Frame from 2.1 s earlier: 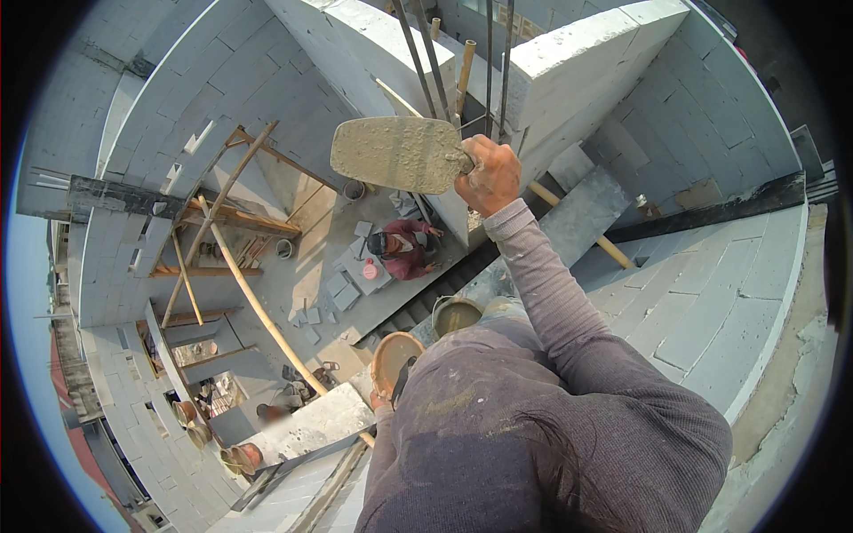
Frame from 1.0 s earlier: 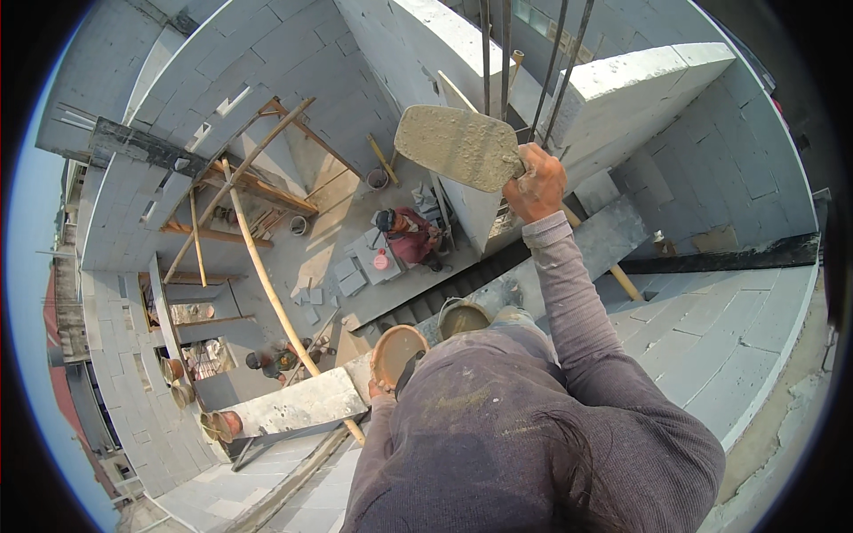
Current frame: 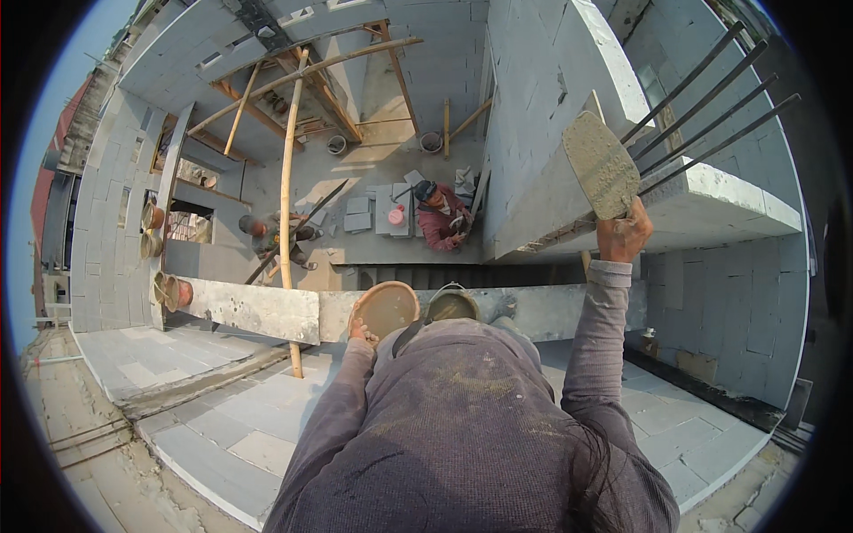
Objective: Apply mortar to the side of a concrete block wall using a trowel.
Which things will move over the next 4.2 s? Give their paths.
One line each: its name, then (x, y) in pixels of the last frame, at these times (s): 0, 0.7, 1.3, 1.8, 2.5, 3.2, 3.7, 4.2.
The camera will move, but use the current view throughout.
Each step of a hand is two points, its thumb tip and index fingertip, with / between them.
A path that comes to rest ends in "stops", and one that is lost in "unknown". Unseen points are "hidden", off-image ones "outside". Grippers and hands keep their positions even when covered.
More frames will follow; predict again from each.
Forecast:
mortar-covered trowel: (602, 169) (596, 170) (589, 173) (588, 171) (587, 170) (585, 169) (582, 169) (632, 265)
left hand: (355, 316)/(363, 325) (355, 317)/(362, 321) (350, 316)/(359, 318) (349, 317)/(352, 320) (346, 317)/(350, 322) (347, 318)/(352, 324) (348, 313)/(353, 321) (363, 294)/(368, 302)
right hand: (603, 195)/(617, 200) (602, 200)/(616, 201) (603, 208)/(613, 201) (608, 206)/(617, 198) (603, 200)/(618, 199) (604, 202)/(615, 198) (597, 206)/(609, 198) (608, 276)/(618, 281)

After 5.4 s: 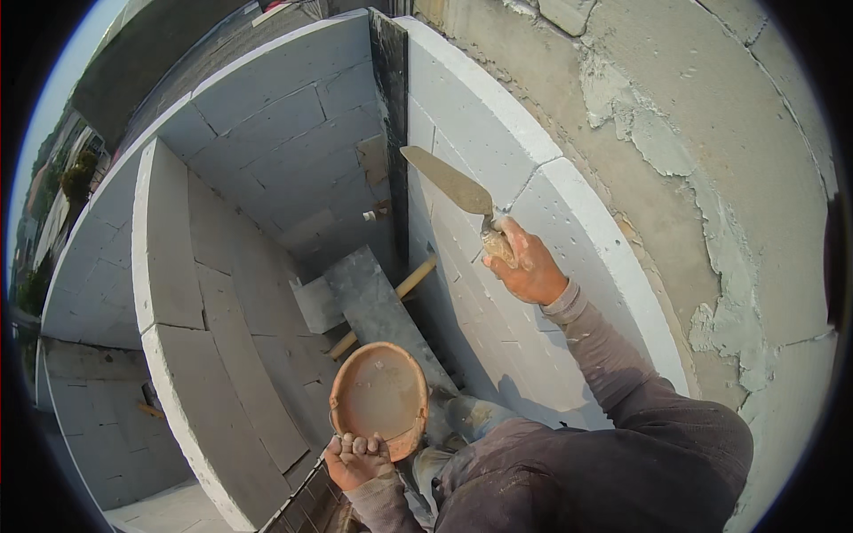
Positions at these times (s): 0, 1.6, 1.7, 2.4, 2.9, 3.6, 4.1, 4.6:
mortar-covered trowel: (458, 189) (581, 185) stops
orange bucket with wire handle: (380, 400) (317, 172) (317, 160) (336, 30) (380, 14) (354, 10) outside (328, 2)
left hand: (327, 443)/(346, 446) (236, 110)/(255, 119) (235, 82)/(252, 93) outside outside outside outside outside
right hand: (496, 261)/(499, 242) (603, 264)/(624, 206) (604, 264)/(624, 205) (397, 202)/(405, 186) (443, 81)/(402, 61) (389, 59)/(353, 54) (337, 26)/(316, 32) (335, 26)/(311, 32)

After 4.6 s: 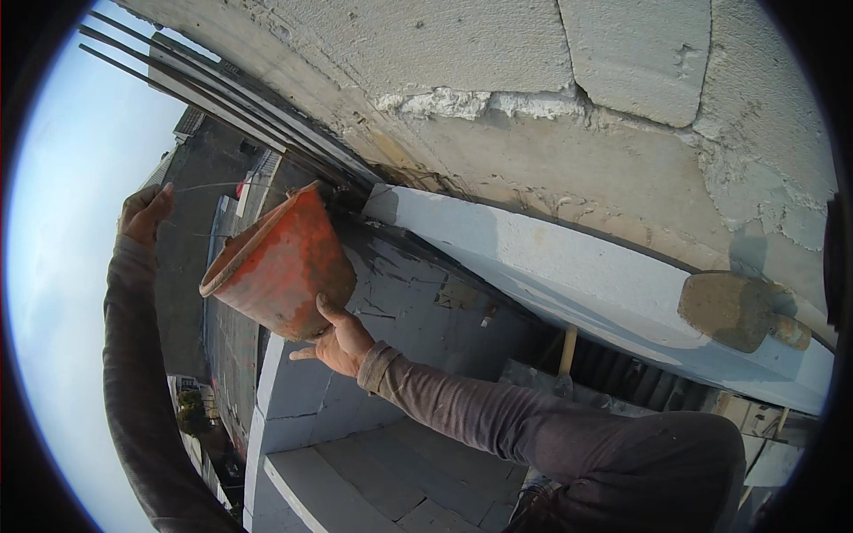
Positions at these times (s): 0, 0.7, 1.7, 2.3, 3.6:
orange bucket with wire handle: (283, 266) (293, 270) (266, 244) (268, 244) (259, 232)
left hand: (168, 187)/(163, 215) (172, 201)/(165, 231) (162, 173)/(157, 199) (159, 185)/(155, 215) (174, 217)/(182, 218)
right hand: (323, 292)/(303, 297) (334, 308)/(317, 305) (290, 273)/(290, 283) (297, 285)/(296, 290) (239, 312)/(288, 284)

